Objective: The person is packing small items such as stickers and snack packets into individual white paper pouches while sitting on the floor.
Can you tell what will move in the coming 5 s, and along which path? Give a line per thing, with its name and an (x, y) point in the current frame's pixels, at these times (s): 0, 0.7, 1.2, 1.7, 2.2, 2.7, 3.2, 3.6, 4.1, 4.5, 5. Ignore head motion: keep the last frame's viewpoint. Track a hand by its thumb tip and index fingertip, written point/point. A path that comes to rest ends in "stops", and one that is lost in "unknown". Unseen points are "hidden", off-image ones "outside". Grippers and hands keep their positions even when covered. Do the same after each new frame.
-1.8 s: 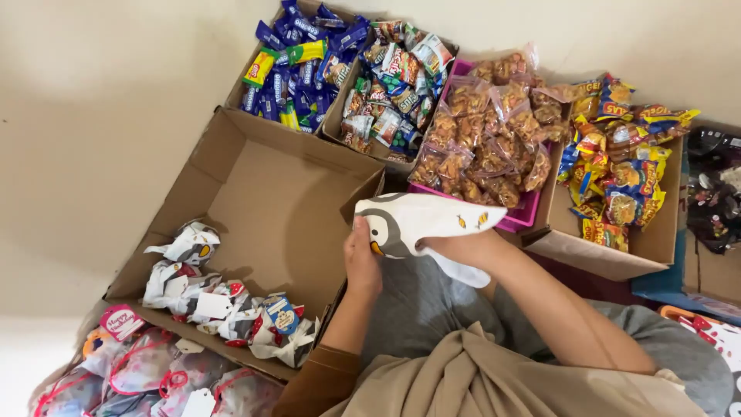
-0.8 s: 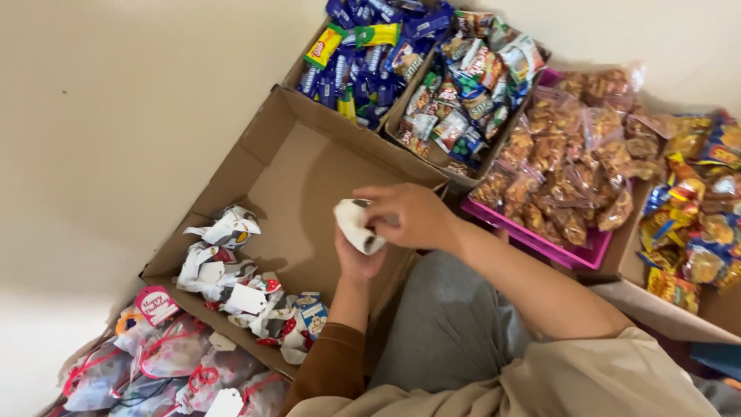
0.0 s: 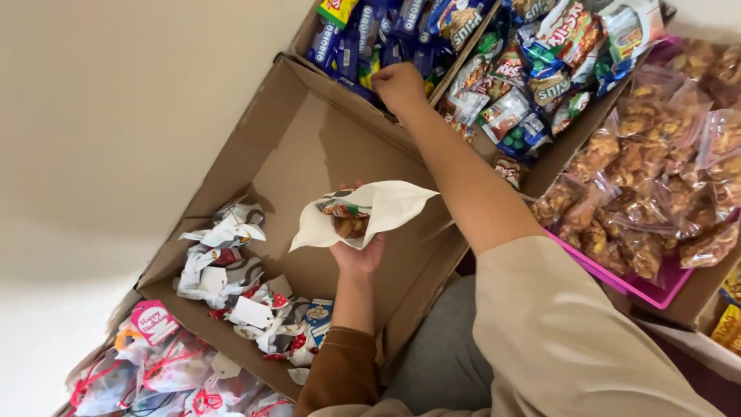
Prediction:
white penguin pouch: (359, 215) (370, 218) (387, 212) (431, 270) (480, 346) (484, 390) outside (508, 407) outside outside outside
green and yellow snack packet: (369, 73) (396, 69) (432, 84) (463, 331) outside outside outside (530, 411) outside outside outside
left hand: (325, 207)/(342, 188) (333, 209)/(353, 193) (329, 208)/(363, 191) (377, 225)/(413, 202) (426, 274)/(465, 252) (449, 328)/(487, 286) outside/(503, 416) outside/(507, 415) (507, 388)/(507, 370) outside outside
right hand: (375, 80)/(367, 81) (383, 99)/(372, 84) (449, 97)/(472, 64) (452, 320)/(475, 327) outside outside outside/(520, 400) (517, 409)/(523, 395) outside outside outside

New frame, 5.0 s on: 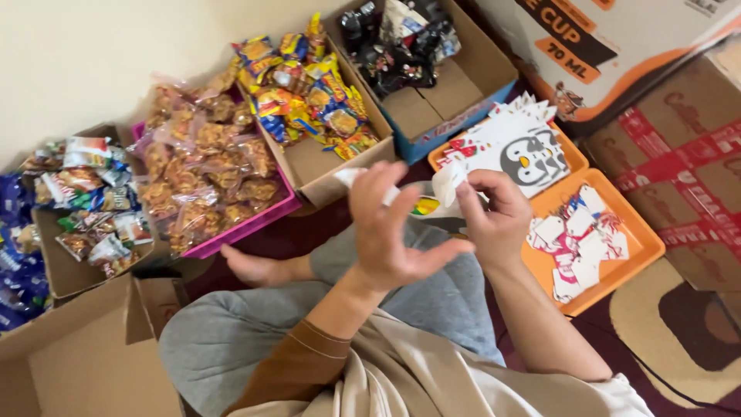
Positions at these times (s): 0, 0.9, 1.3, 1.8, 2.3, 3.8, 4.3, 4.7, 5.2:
white penguin pouch: (431, 203) (445, 204) (442, 203) (437, 205) (438, 204) (424, 207) (437, 206) (438, 217) (438, 212)
green and yellow snack packet: (425, 206) hidden hidden hidden hidden hidden (434, 207) (431, 222) hidden
small gift tag with string: hidden hidden hidden hidden (551, 240) (481, 194) (475, 206) (467, 208) (462, 207)
left hand: (472, 242)/(414, 186) (447, 182)/(442, 176) (439, 185)/(434, 173) (431, 186)/(426, 176) (432, 183)/(428, 176) (477, 190)/(481, 186) (479, 210)/(464, 158) (473, 215)/(459, 188) (468, 210)/(464, 211)
right hand: (463, 183)/(469, 178) (486, 206)/(483, 195) (541, 259)/(537, 239) (543, 238)/(544, 234) (552, 241)/(554, 239) (500, 186)/(490, 150) (491, 190)/(472, 168) (480, 190)/(470, 191) (485, 192)/(474, 192)

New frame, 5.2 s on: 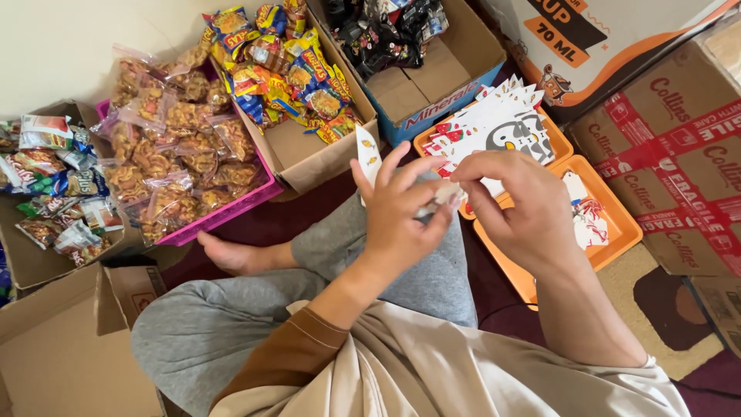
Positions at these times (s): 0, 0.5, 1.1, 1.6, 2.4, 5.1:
white penguin pouch: (423, 199) (432, 201) (420, 210) (424, 196) (421, 204) outside
left hand: (453, 198)/(450, 199) (440, 202)/(440, 197) (390, 185)/(407, 173) (423, 195)/(412, 146) (435, 185)/(418, 178) outside
right hand: (471, 179)/(460, 179) (447, 206)/(451, 167) (450, 189)/(451, 183) (435, 181)/(421, 175) (445, 199)/(431, 202) unknown

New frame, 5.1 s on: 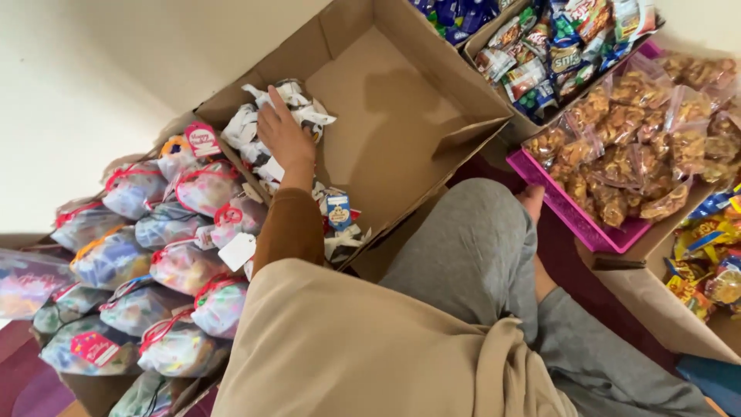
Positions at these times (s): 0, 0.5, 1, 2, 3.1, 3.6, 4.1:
left hand: (305, 132)/(270, 91) (295, 131)/(292, 112) (442, 142)/(425, 93) (497, 197)/(483, 186) (513, 211)/(491, 189) (685, 371)/(697, 365) outside

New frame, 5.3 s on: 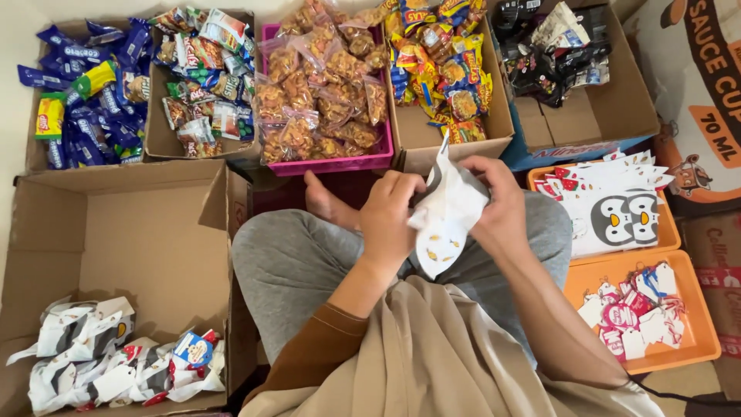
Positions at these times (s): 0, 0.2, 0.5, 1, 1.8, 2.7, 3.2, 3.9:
white penguin pouch: (446, 208) (458, 204) (414, 204) (458, 226) (462, 238) (425, 218) (398, 216) (376, 208)
left hand: (425, 200)/(422, 185) (427, 205)/(423, 182) (405, 184)/(397, 167) (449, 241)/(462, 232) (418, 218)/(414, 212) (373, 201)/(370, 195) (350, 195)/(357, 190) (377, 220)/(335, 177)
right hand: (448, 189)/(463, 164) (453, 188)/(457, 170) (437, 215)/(447, 173) (443, 199)/(444, 179) (419, 225)/(428, 195) (482, 230)/(456, 157) (435, 199)/(458, 146) (383, 192)/(384, 173)

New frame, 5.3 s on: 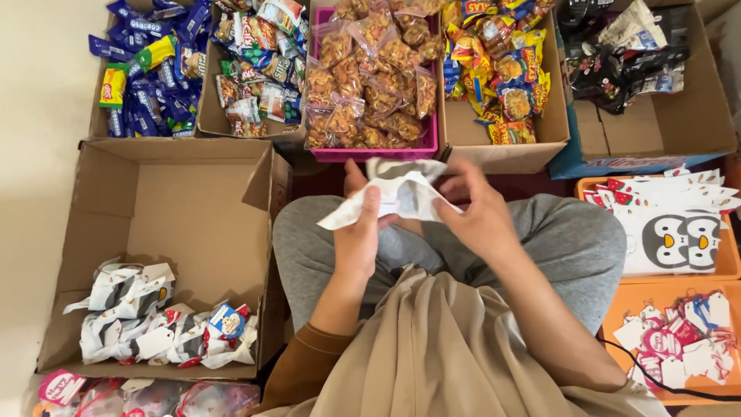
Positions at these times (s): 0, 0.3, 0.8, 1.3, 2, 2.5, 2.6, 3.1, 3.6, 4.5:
white penguin pouch: (396, 195) (408, 181) (392, 199) (393, 196) (367, 169) (349, 140) (352, 141) (342, 140) (338, 130) (359, 95)
clear bag of brown snacks: (425, 91) (425, 91) (425, 91) (425, 91) (425, 91) (427, 88) (431, 87) (370, 125) (350, 131) (400, 92)
left hand: (380, 187)/(358, 171) (364, 175)/(363, 171) (363, 179)/(364, 168) (336, 182)/(346, 170) (314, 155)/(349, 140) (298, 120)/(325, 114) (298, 123)/(324, 119) (296, 125)/(318, 125) (300, 128)/(317, 131) (386, 140)/(380, 135)
right hand: (436, 205)/(447, 174) (456, 196)/(450, 192) (430, 215)/(432, 200) (440, 203)/(437, 188) (412, 166)/(408, 150) (419, 108)/(439, 84) (428, 104)/(441, 88) (391, 131)/(381, 112) (366, 135)/(355, 121) (396, 111)/(402, 102)

